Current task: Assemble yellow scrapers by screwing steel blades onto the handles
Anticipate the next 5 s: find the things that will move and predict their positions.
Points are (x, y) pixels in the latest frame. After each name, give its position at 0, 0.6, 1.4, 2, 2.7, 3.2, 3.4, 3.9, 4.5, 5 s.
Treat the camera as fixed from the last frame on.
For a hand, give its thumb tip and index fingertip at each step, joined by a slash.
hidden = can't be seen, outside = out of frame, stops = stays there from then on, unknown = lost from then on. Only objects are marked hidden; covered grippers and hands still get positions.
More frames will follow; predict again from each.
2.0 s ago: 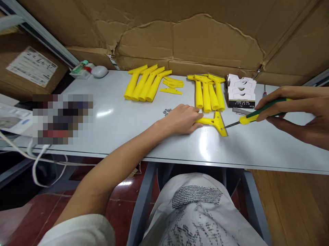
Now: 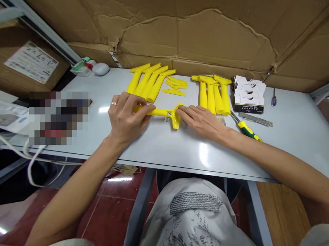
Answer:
yellow scraper handle: (158, 112) (159, 111) (156, 107) (156, 106) (155, 102) (127, 75) (129, 76) (130, 74) (133, 71) (134, 71)
left hand: (152, 108)/(154, 108) (152, 108)/(154, 108) (153, 106)/(150, 102) (155, 108)/(154, 102) (153, 107)/(149, 99) (128, 77)/(124, 73) (129, 78)/(127, 75) (137, 80)/(134, 75) (131, 67)/(136, 76) (133, 69)/(136, 73)
right hand: (188, 117)/(176, 113) (191, 118)/(178, 108) (187, 119)/(174, 108) (185, 118)/(181, 107) (188, 120)/(176, 109) (187, 121)/(178, 118) (186, 122)/(177, 120) (186, 122)/(177, 123) stops

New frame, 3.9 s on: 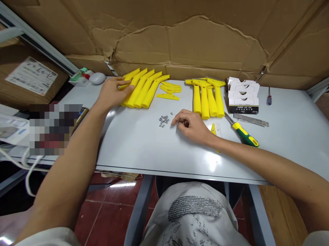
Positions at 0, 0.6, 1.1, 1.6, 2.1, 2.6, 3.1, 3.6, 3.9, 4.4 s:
yellow clamp plate: (214, 135) (214, 135) (214, 135) (214, 135) (215, 133) (224, 134) (226, 131) (223, 131) (223, 130) (215, 126)
steel scraper blade: (218, 130) (218, 130) (218, 130) (218, 130) (224, 133) (229, 137) (235, 141) (232, 141) (231, 139) (228, 123)
left hand: (132, 87)/(130, 82) (125, 75)/(132, 83) (126, 78)/(131, 81) (119, 74)/(122, 73) (187, 102)/(188, 103) (210, 133)/(212, 128) (210, 155)/(210, 138) (175, 123)/(176, 117) (170, 122)/(173, 122) (217, 135)/(214, 122)
right hand: (180, 126)/(172, 127) (179, 126)/(172, 128) (180, 126)/(173, 129) (188, 113)/(179, 116) (213, 136)/(209, 128) (226, 131)/(218, 125) (231, 127)/(223, 126) (228, 128)/(221, 129) (226, 128)/(221, 123) (213, 133)/(220, 104)

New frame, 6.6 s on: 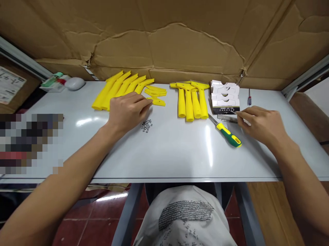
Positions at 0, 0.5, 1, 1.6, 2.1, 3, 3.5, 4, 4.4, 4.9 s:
green and yellow screwdriver: (225, 131) (225, 131) (225, 131) (225, 131) (225, 131) (225, 130) (253, 80) (227, 103) (226, 104) (225, 110)
yellow clamp plate: (157, 102) (147, 104) stops
steel scraper blade: (232, 115) (225, 119) (226, 120) (228, 123) stops
yellow scraper with clamp plate: (203, 100) (203, 100) (200, 99) (222, 64) (214, 68) (175, 91) (177, 94) (170, 114) (170, 117) (175, 120)
steel scraper blade: hidden hidden hidden (220, 30) (202, 27) (198, 71) (194, 75) (184, 82) (186, 86) (192, 93)
left hand: (149, 102)/(151, 107) (158, 107)/(160, 109) (198, 120)/(198, 101) (198, 118)/(198, 96) (125, 73)/(118, 83) (172, 99)/(171, 98) (181, 103)/(174, 97) (196, 105)/(181, 116) (196, 106)/(179, 124) (192, 116)/(184, 123)
right hand: (241, 113)/(238, 118) (228, 117)/(225, 114) (203, 105)/(198, 101) (225, 84)/(219, 87) (219, 101)/(204, 95) (223, 133)/(228, 124) (255, 77)/(261, 82) (227, 97)/(231, 103) (230, 97)/(231, 104) (226, 105)/(230, 113)

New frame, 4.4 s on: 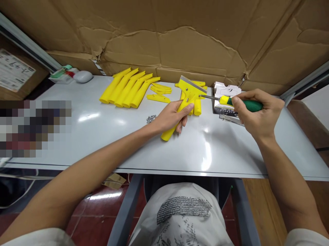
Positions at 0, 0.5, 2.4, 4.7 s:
green and yellow screwdriver: (231, 102) (229, 108) (219, 125) hidden
yellow scraper with clamp plate: (180, 109) (183, 115) (192, 129) (194, 128)
steel scraper blade: (194, 84) (198, 92) (209, 131) (211, 129)
left hand: (202, 103)/(184, 120) (196, 114)/(189, 119) (194, 133)/(191, 127) (197, 132)/(192, 127)
right hand: (234, 96)/(235, 103) (230, 104)/(233, 113) (209, 114)/(221, 110) unknown

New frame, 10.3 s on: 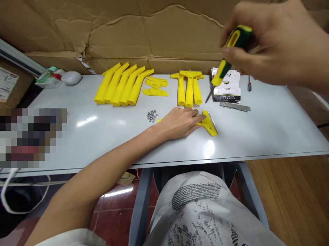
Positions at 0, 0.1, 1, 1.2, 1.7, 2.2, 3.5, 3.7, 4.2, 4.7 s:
green and yellow screwdriver: (225, 65) (234, 64) (219, 117) (219, 117) (219, 117) (219, 117) (219, 117) (219, 117) (217, 115) (225, 92)
yellow scraper with clamp plate: (197, 122) (197, 122) (191, 117) (190, 116) (192, 116) (190, 115) (187, 112) (185, 109) (182, 115) (185, 125)
steel scraper blade: (213, 123) (213, 123) (209, 117) (209, 115) (212, 116) (212, 113) (211, 114) (209, 120) stops
left hand: (199, 126)/(201, 118) (199, 125)/(203, 116) (194, 120)/(200, 105) (192, 120)/(197, 103) (191, 119)/(199, 101) (191, 117)/(199, 99) (190, 117)/(196, 98) (192, 113)/(197, 101) (194, 115)/(187, 122) (192, 130)/(200, 116)
right hand: (226, 59)/(221, 51) (231, 59)/(238, 30) (211, 98)/(209, 94) (208, 109)/(203, 97) (205, 112)/(208, 107) (205, 109)/(209, 106) (207, 109)/(209, 114) (211, 102)/(215, 111) (213, 110)/(211, 101) (216, 88)/(227, 71)

